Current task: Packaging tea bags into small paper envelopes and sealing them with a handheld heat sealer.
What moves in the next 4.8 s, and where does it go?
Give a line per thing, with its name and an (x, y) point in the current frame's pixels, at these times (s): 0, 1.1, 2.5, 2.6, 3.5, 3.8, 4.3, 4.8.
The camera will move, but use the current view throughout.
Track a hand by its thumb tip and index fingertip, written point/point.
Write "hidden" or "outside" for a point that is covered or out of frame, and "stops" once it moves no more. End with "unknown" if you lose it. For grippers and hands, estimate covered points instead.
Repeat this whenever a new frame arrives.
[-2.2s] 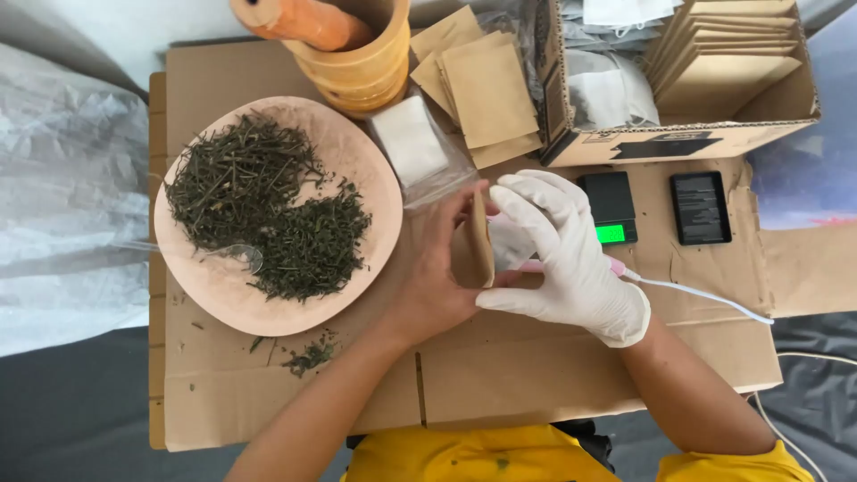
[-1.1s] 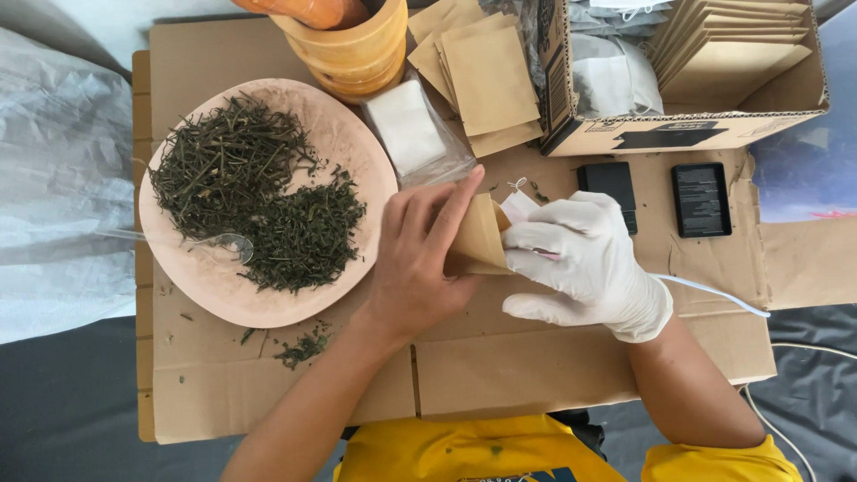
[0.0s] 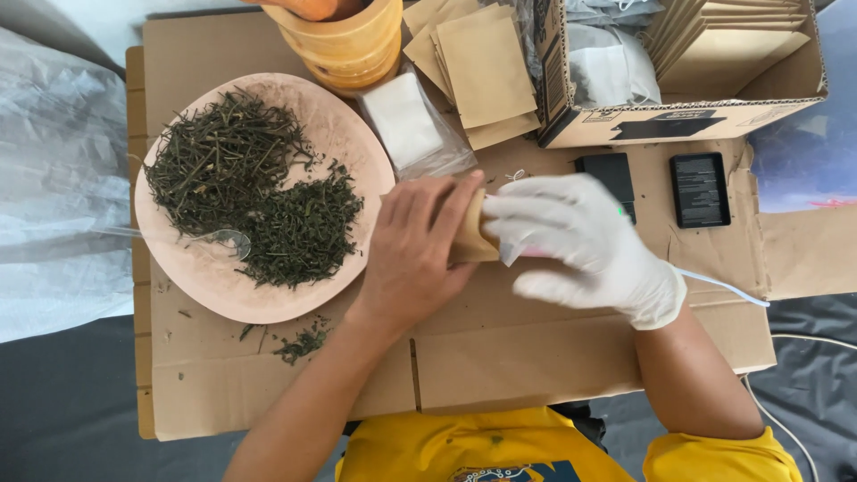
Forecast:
white filled tea bag: (513, 245) (547, 181) (496, 206) (493, 208) hidden hidden hidden hidden
left hand: (489, 240)/(480, 173) (491, 233)/(458, 164) (497, 232)/(459, 167) (503, 232)/(468, 170) (512, 239)/(462, 168) (513, 250)/(462, 171) (515, 252)/(470, 176) (510, 243)/(465, 172)
right hand: (505, 286)/(497, 255) (577, 173)/(582, 167) (516, 201)/(516, 196) (495, 211)/(498, 207) (487, 238)/(477, 215) (497, 244)/(459, 212) (505, 212)/(496, 194) (500, 208)/(493, 208)

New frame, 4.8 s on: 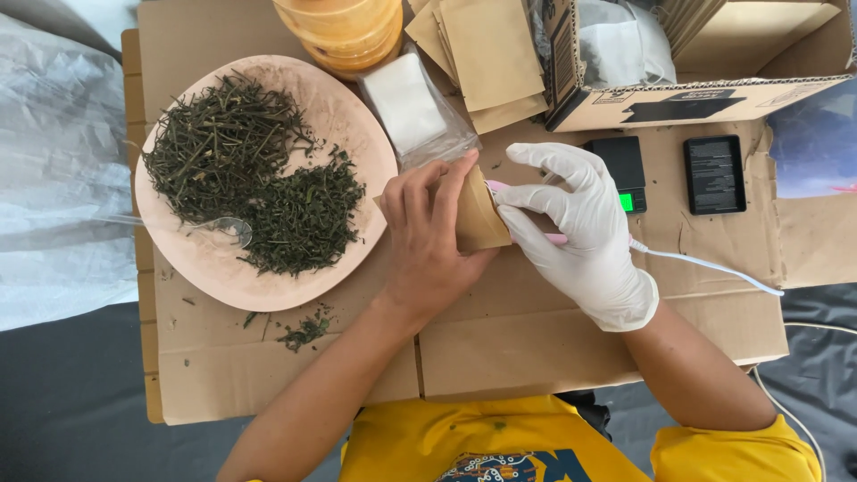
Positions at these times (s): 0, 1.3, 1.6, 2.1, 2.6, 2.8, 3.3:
brown paper envelope: (473, 214) (471, 216) (471, 215) (481, 227) (472, 223) (481, 214) (493, 221)
left hand: (516, 231)/(470, 157) (510, 228)/(472, 160) (511, 226)/(472, 158) (474, 208)/(472, 202) (452, 196)/(429, 160) (471, 200)/(470, 177) (481, 206)/(478, 197)
right hand: (506, 195)/(499, 195) (516, 225)/(490, 193) (486, 219)/(498, 215) (504, 199)/(495, 203) (523, 190)/(518, 182) (518, 191)/(523, 176) (506, 198)/(506, 189)

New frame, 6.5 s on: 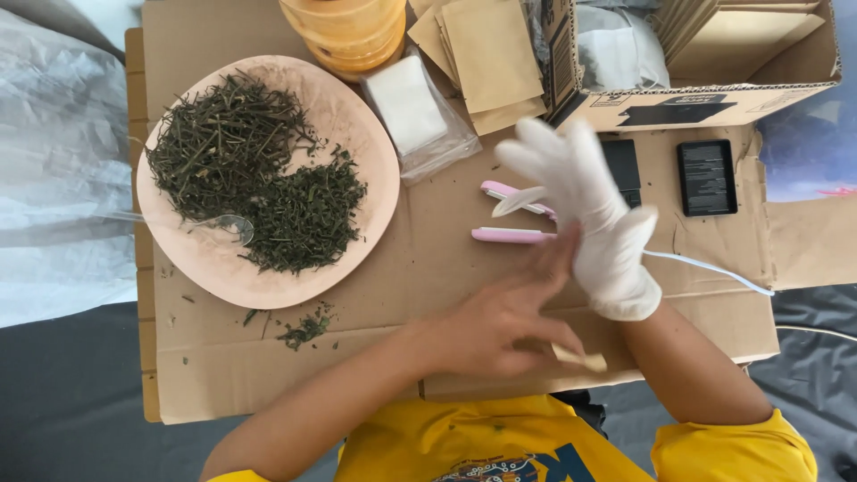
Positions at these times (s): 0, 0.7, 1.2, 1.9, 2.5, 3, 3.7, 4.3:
brown paper envelope: (578, 357) (549, 317) (499, 250) (429, 202) (480, 249) (473, 235) (477, 248) (467, 251)
pink handheld heat sealer: (536, 221) (536, 221) (536, 221) (535, 196) (541, 214) (540, 216) (543, 222) (541, 225)
left hand: (571, 351)/(587, 351) (547, 316)/(561, 314) (496, 258)/(509, 243) (423, 174)/(412, 162) (487, 223)/(491, 207) (475, 205)/(476, 187) (484, 218)/(482, 211) (469, 217)/(463, 215)
right hand: (653, 218)/(573, 122) (467, 259)/(439, 203) (564, 215)/(531, 141) (516, 230)/(519, 173) (522, 242)/(504, 194) (520, 242)/(504, 204) (524, 248)/(509, 220) (528, 247)/(507, 221)

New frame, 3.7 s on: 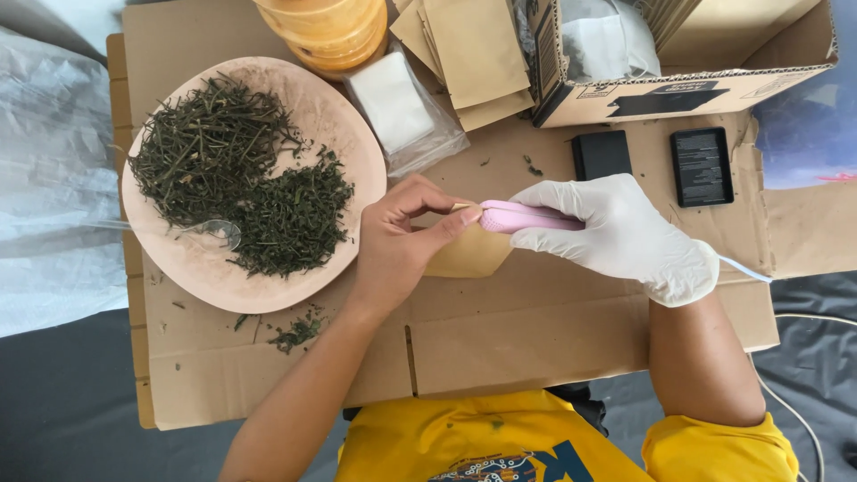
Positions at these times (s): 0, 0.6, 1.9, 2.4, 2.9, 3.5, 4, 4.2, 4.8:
brown paper envelope: (469, 245) (458, 248) (467, 257) (468, 251) (401, 228) (450, 271) (485, 161) (455, 198) (448, 200)
pink handheld heat sealer: (532, 218) (530, 221) (527, 225) (526, 219) (559, 191) (517, 247) (565, 179) (537, 204) (523, 227)
left hand: (474, 214)/(472, 206) (459, 213)/(453, 211) (472, 221)/(470, 214) (464, 219)/(461, 216) (384, 182)/(372, 189) (473, 234)/(476, 222) (516, 239)/(510, 237) (521, 228)/(522, 232) (498, 245)/(498, 252)
right hand: (516, 244)/(502, 215) (522, 242)/(500, 216) (517, 246)/(504, 221) (524, 242)/(501, 212) (556, 211)/(536, 177) (506, 265)/(494, 237) (542, 168)/(540, 193) (519, 212)/(513, 179) (504, 238)/(493, 217)

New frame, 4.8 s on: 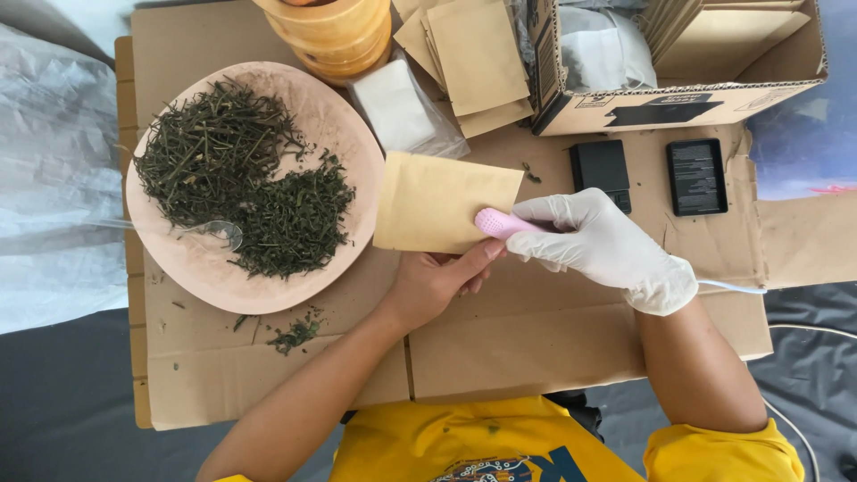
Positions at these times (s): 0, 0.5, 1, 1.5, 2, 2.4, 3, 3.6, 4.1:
brown paper envelope: (446, 204) (452, 184) (441, 173) (456, 112) (480, 139) (488, 134) (495, 139) (467, 124) (447, 119)
pink handheld heat sealer: (518, 229) (534, 211) (555, 198) (550, 187) (510, 217) (518, 215) (526, 219) (543, 206) (556, 201)
left hand: (494, 248)/(495, 255) (485, 242)/(498, 234) (476, 236)/(483, 236) (441, 187)/(444, 194) (458, 201)/(461, 208) (470, 207)/(472, 215) (476, 212)/(475, 224) (456, 203)/(456, 221) (451, 201)/(452, 219)
right hand: (501, 241)/(490, 221) (518, 223)/(507, 205) (535, 197)/(525, 179) (535, 195)/(522, 184) (498, 226)/(490, 209) (507, 225)/(494, 207) (505, 226)/(494, 214) (520, 203)/(510, 204) (537, 175)/(523, 189)

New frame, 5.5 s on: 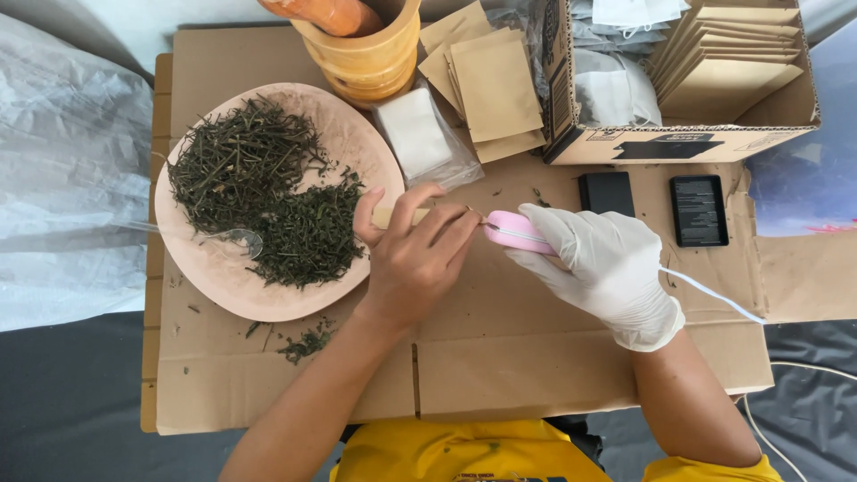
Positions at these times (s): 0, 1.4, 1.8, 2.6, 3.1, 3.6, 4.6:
brown paper envelope: (418, 217) (491, 233) (502, 247) (524, 276) (534, 277) (537, 277) (528, 274)
pink handheld heat sealer: (529, 236) (539, 240) (544, 231) (557, 234) (558, 237) (567, 237) (570, 237)
left hand: (477, 216)/(479, 216) (489, 235)/(493, 229) (485, 219)/(485, 213) (496, 229)/(494, 226) (506, 233)/(504, 236) stops
right hand: (523, 258)/(534, 219) (506, 259)/(515, 209) (521, 255)/(527, 208) (540, 249)/(535, 229) (546, 247)/(540, 236) (553, 246)/(542, 243) (546, 241)/(540, 247)

